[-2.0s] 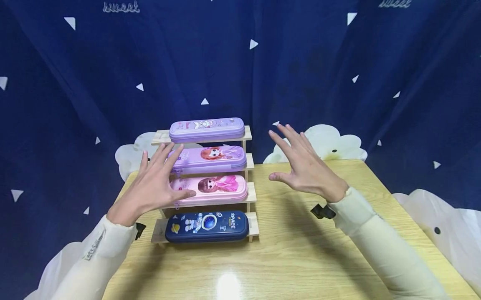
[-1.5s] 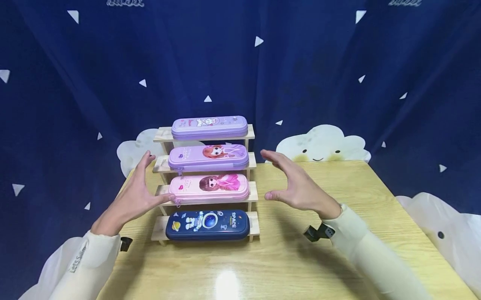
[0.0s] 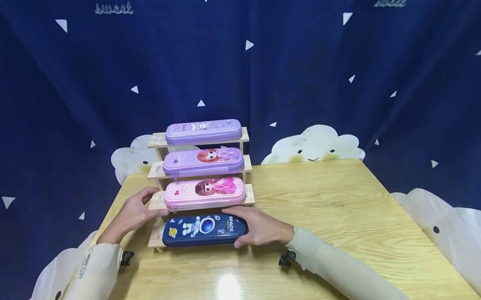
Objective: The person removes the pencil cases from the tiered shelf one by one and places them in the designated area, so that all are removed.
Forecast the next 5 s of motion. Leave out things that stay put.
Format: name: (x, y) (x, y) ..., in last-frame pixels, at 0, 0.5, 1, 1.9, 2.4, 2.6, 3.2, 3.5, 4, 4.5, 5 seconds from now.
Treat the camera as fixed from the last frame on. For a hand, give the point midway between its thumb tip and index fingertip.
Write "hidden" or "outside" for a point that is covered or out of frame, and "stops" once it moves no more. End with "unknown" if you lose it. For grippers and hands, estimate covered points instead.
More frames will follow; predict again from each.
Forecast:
navy astronaut pencil case: (204, 229) (203, 230) (202, 230) (202, 230) (202, 230) (203, 230) (204, 232) (206, 233) (214, 222) (258, 153) (287, 143)
right hand: (229, 226) (223, 228) (221, 229) (219, 229) (220, 228) (221, 228) (223, 230) (225, 229) (238, 217) (279, 155) (299, 145)

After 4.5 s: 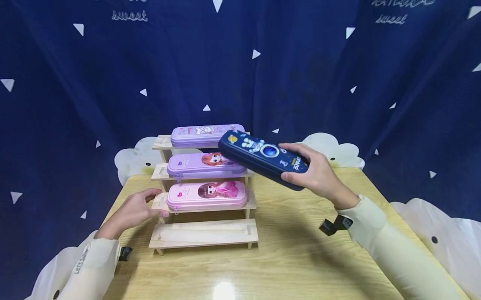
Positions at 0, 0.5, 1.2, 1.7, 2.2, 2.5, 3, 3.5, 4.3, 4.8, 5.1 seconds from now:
navy astronaut pencil case: (264, 157) (290, 148) (273, 182) (268, 190) (267, 193) stops
right hand: (283, 160) (301, 151) (281, 187) (274, 197) (275, 200) (273, 204) (276, 198) (297, 158) (258, 139) (231, 189) (231, 193)

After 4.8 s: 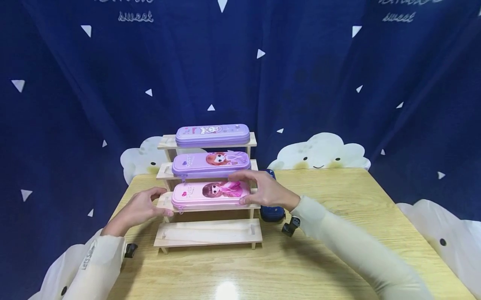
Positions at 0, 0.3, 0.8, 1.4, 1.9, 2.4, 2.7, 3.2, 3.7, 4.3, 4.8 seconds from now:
pink princess pencil case: (211, 194) (211, 194) (210, 199) (210, 199) (212, 202) (228, 185) (262, 145) (300, 135) (300, 164) (294, 189) (293, 193)
right hand: (235, 189) (235, 193) (230, 196) (228, 198) (231, 201) (250, 184) (282, 150) (312, 142) (311, 171) (301, 194) (299, 198)

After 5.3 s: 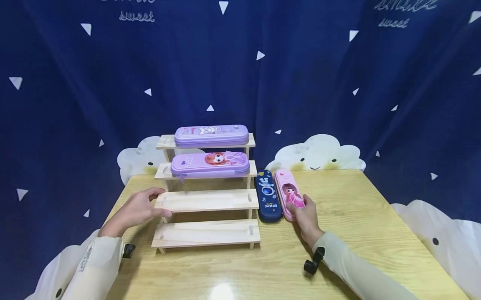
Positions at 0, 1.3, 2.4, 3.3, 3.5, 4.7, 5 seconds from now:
purple princess pencil case: (210, 163) (210, 163) (209, 164) (209, 166) (209, 166) (211, 169) (216, 171)
right hand: (299, 200) (284, 111) (229, 160) (228, 163) (229, 163) (231, 164) (236, 165)

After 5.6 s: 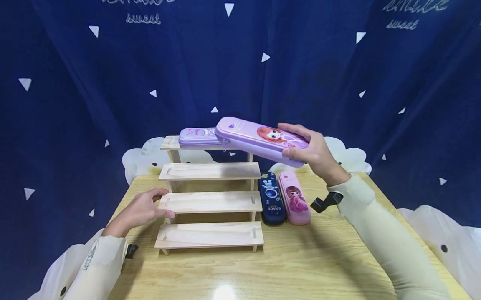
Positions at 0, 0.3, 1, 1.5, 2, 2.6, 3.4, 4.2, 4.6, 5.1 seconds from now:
purple princess pencil case: (262, 139) (294, 125) (329, 142) (325, 174) (316, 191) (313, 194) stops
purple bunny pencil case: (213, 137) (213, 137) (213, 137) (213, 137) (213, 137) (213, 137) (213, 137) (215, 135) (219, 136) (227, 135)
right hand: (284, 138) (311, 126) (342, 145) (334, 176) (323, 193) (322, 198) (291, 113) (234, 130) (236, 134) (245, 135)

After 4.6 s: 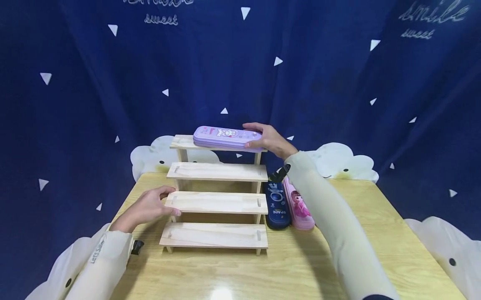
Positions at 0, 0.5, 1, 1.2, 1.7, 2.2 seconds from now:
purple bunny pencil case: (228, 137) (237, 137) (259, 131) (278, 130) (340, 154) (353, 189)
right hand: (246, 136) (254, 137) (276, 135) (295, 136) (353, 160) (364, 193)

